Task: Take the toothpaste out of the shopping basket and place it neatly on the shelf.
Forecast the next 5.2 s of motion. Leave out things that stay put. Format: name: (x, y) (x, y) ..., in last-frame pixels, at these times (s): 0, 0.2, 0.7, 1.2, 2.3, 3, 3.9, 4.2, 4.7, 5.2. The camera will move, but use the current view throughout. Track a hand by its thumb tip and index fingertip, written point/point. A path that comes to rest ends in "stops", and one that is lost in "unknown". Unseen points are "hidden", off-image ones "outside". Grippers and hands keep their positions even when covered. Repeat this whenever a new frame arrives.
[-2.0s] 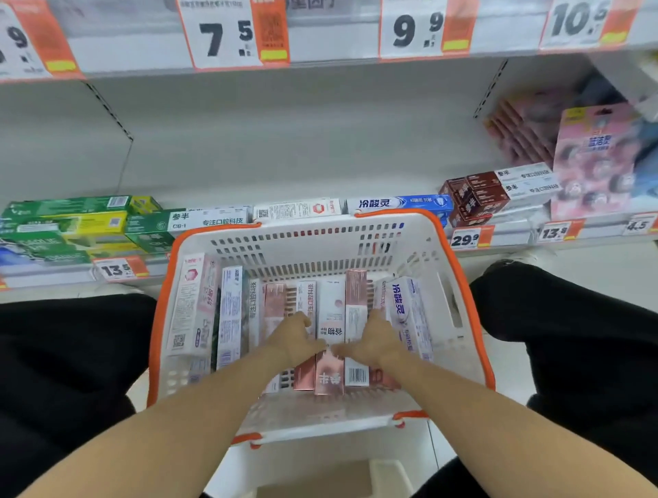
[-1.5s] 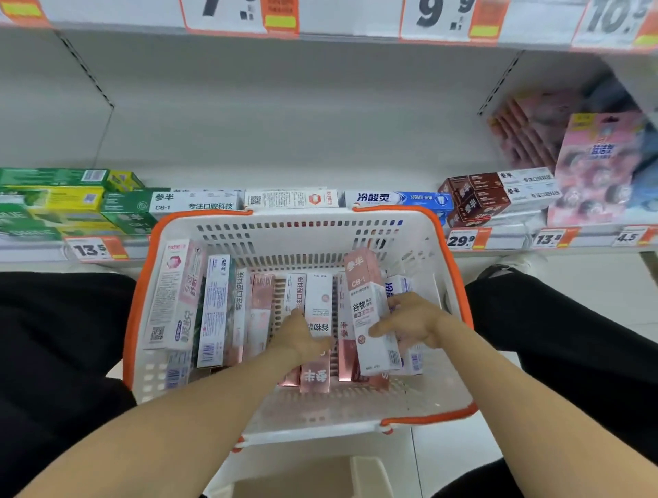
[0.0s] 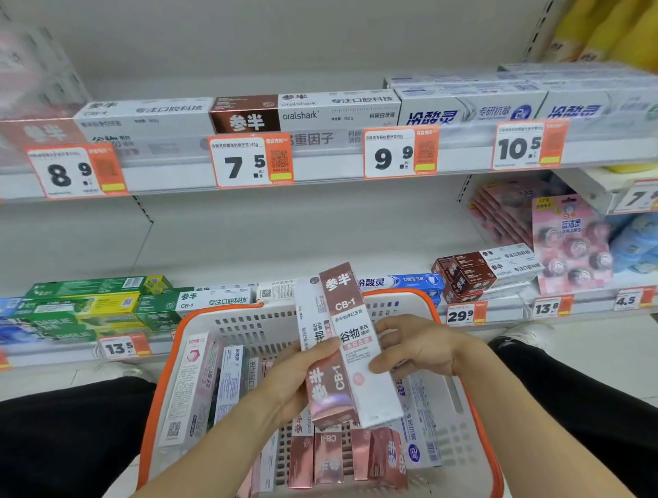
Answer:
brown and white CB-1 toothpaste box: (360, 344) (351, 337) (324, 320) (295, 170) (117, 100) (107, 91) (107, 91) (107, 91) (107, 91) (113, 93)
brown and white CB-1 toothpaste box: (323, 354) (312, 342) (229, 315) (70, 268) outside outside outside (11, 0) outside outside
left hand: (342, 352)/(341, 341) (337, 345)/(334, 329) (272, 326)/(279, 310) (170, 301)/(176, 248) (122, 261)/(121, 204) (112, 212)/(88, 146) (47, 110)/(38, 88) (77, 125)/(60, 105) (83, 136)/(61, 108) (80, 144)/(58, 107)
right hand: (374, 370)/(366, 344) (355, 350)/(350, 336) (323, 323)/(318, 322) (311, 206)/(312, 158) (139, 101)/(140, 94) (191, 159)/(172, 134) (178, 1)/outside (164, 46)/(173, 32) (124, 90)/(130, 79) (139, 98)/(134, 86)

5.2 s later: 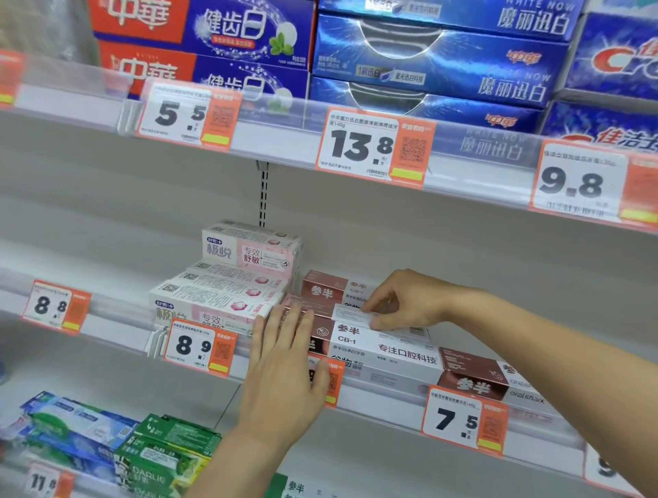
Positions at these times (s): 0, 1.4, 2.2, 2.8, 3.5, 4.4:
brown and white CB-1 toothpaste box: (355, 317) (333, 310) (355, 321) (359, 325) stops
brown and white CB-1 toothpaste box: (352, 291) (352, 291) (352, 291) (355, 305) (363, 308) hidden
left hand: (324, 359)/(309, 315) (316, 300)/(242, 275) (356, 338)/(335, 300) (360, 350)/(342, 326) (356, 351)/(340, 329) outside
right hand: (371, 325)/(360, 307) (384, 341)/(364, 288) (374, 310)/(369, 303) (391, 313)/(380, 299) (390, 318)/(380, 301) outside

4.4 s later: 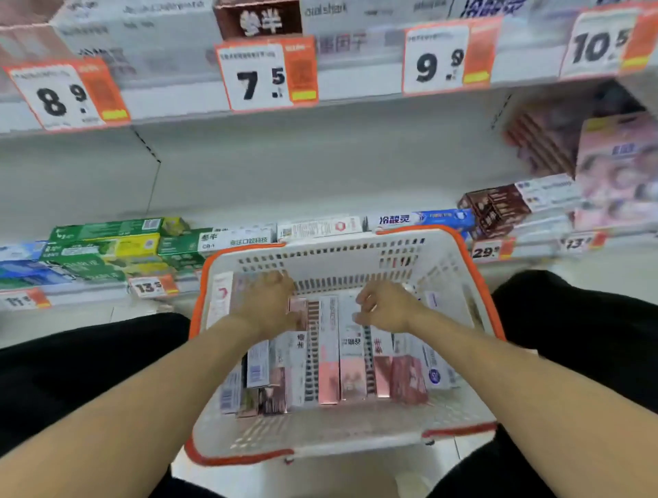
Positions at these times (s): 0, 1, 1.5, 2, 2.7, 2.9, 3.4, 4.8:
white Lengsuanling toothpaste box with green seal: (259, 354) (296, 333) (350, 329) (332, 317) (372, 262) (400, 244) (529, 59) outside
pink and white toothpaste box: (222, 303) (232, 311) (223, 314) (236, 313) (327, 284) (345, 266) (387, 125) (417, 34)
left hand: (301, 315)/(292, 288) (246, 320)/(231, 284) (256, 324)/(245, 289) (248, 336)/(230, 289) (354, 278)/(351, 253) (388, 260)/(364, 229) (446, 106)/(390, 82) (466, 20)/outside
right hand: (354, 319)/(359, 306) (298, 347)/(292, 333) (350, 336)/(347, 326) (331, 325)/(330, 311) (393, 227)/(360, 245) (409, 235)/(386, 231) (580, 55)/(537, 31) outside

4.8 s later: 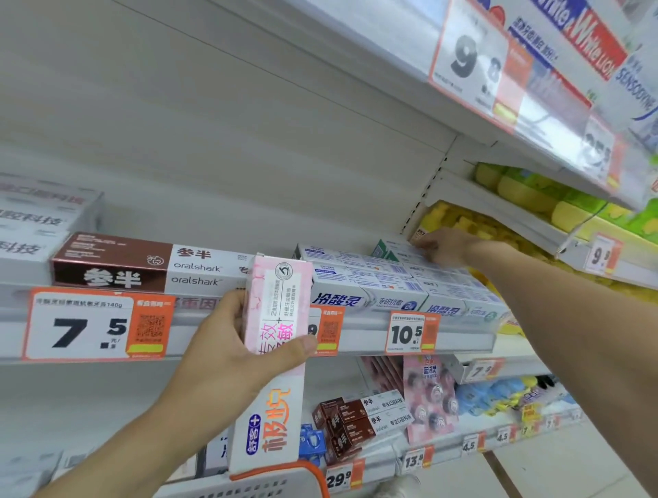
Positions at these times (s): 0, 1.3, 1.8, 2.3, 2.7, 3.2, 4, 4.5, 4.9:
pink and white toothpaste box: (271, 365) outside outside outside outside stops
right hand: (431, 251)/(416, 246) outside outside outside outside outside outside outside outside

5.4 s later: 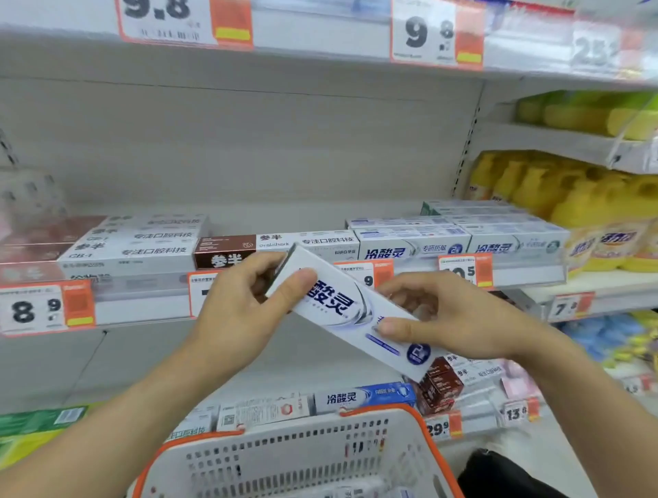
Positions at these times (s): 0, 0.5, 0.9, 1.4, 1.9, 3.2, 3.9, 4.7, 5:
white Lengsuanling toothpaste box with blue seal: (355, 311) (366, 169) (383, 214) stops
white Lengsuanling toothpaste box with blue seal: hidden hidden hidden hidden hidden outside outside (375, 484) (381, 488)
left hand: (310, 270)/(309, 262) (321, 260)/(306, 243) (308, 266)/(307, 239) (307, 265)/(306, 238) (305, 260)/(307, 238) outside outside outside outside/(366, 486)
right hand: (378, 325)/(368, 303) (385, 174)/(380, 147) (392, 215)/(387, 201) (366, 213)/(356, 207) (371, 219)/(371, 212) outside outside (382, 497)/(373, 451) (387, 493)/(372, 463)

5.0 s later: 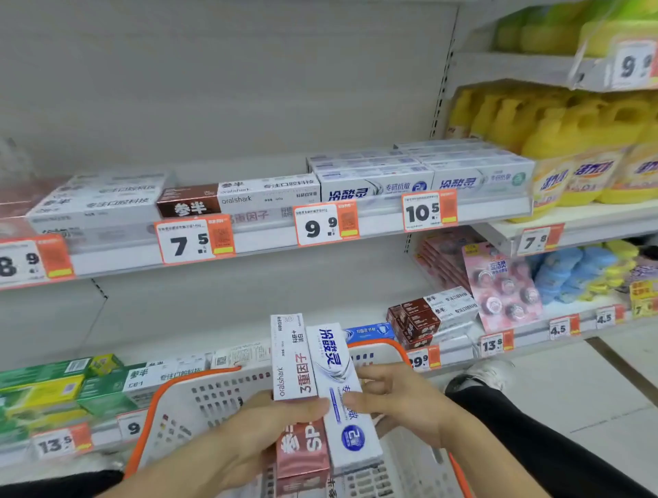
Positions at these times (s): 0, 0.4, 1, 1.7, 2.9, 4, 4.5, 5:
white Lengsuanling toothpaste box with blue seal: (342, 397) (391, 213) (315, 128) stops
brown and white SP-1 toothpaste box: (297, 400) (276, 302) (257, 258) (253, 263) (115, 137) (92, 163) (89, 162) (86, 162)
left hand: (331, 425)/(331, 397) (296, 318)/(288, 295) (272, 276)/(267, 260) (268, 279)/(266, 262) (57, 193)/(24, 167) (143, 237)/(111, 199) (143, 239)/(111, 201) (137, 236)/(110, 196)
right hand: (346, 400)/(336, 379) (428, 250)/(419, 209) (354, 136)/(339, 117) (340, 129)/(334, 128) (189, 138)/(195, 124) (141, 168)/(140, 161) (137, 167)/(140, 162) (133, 164)/(141, 156)

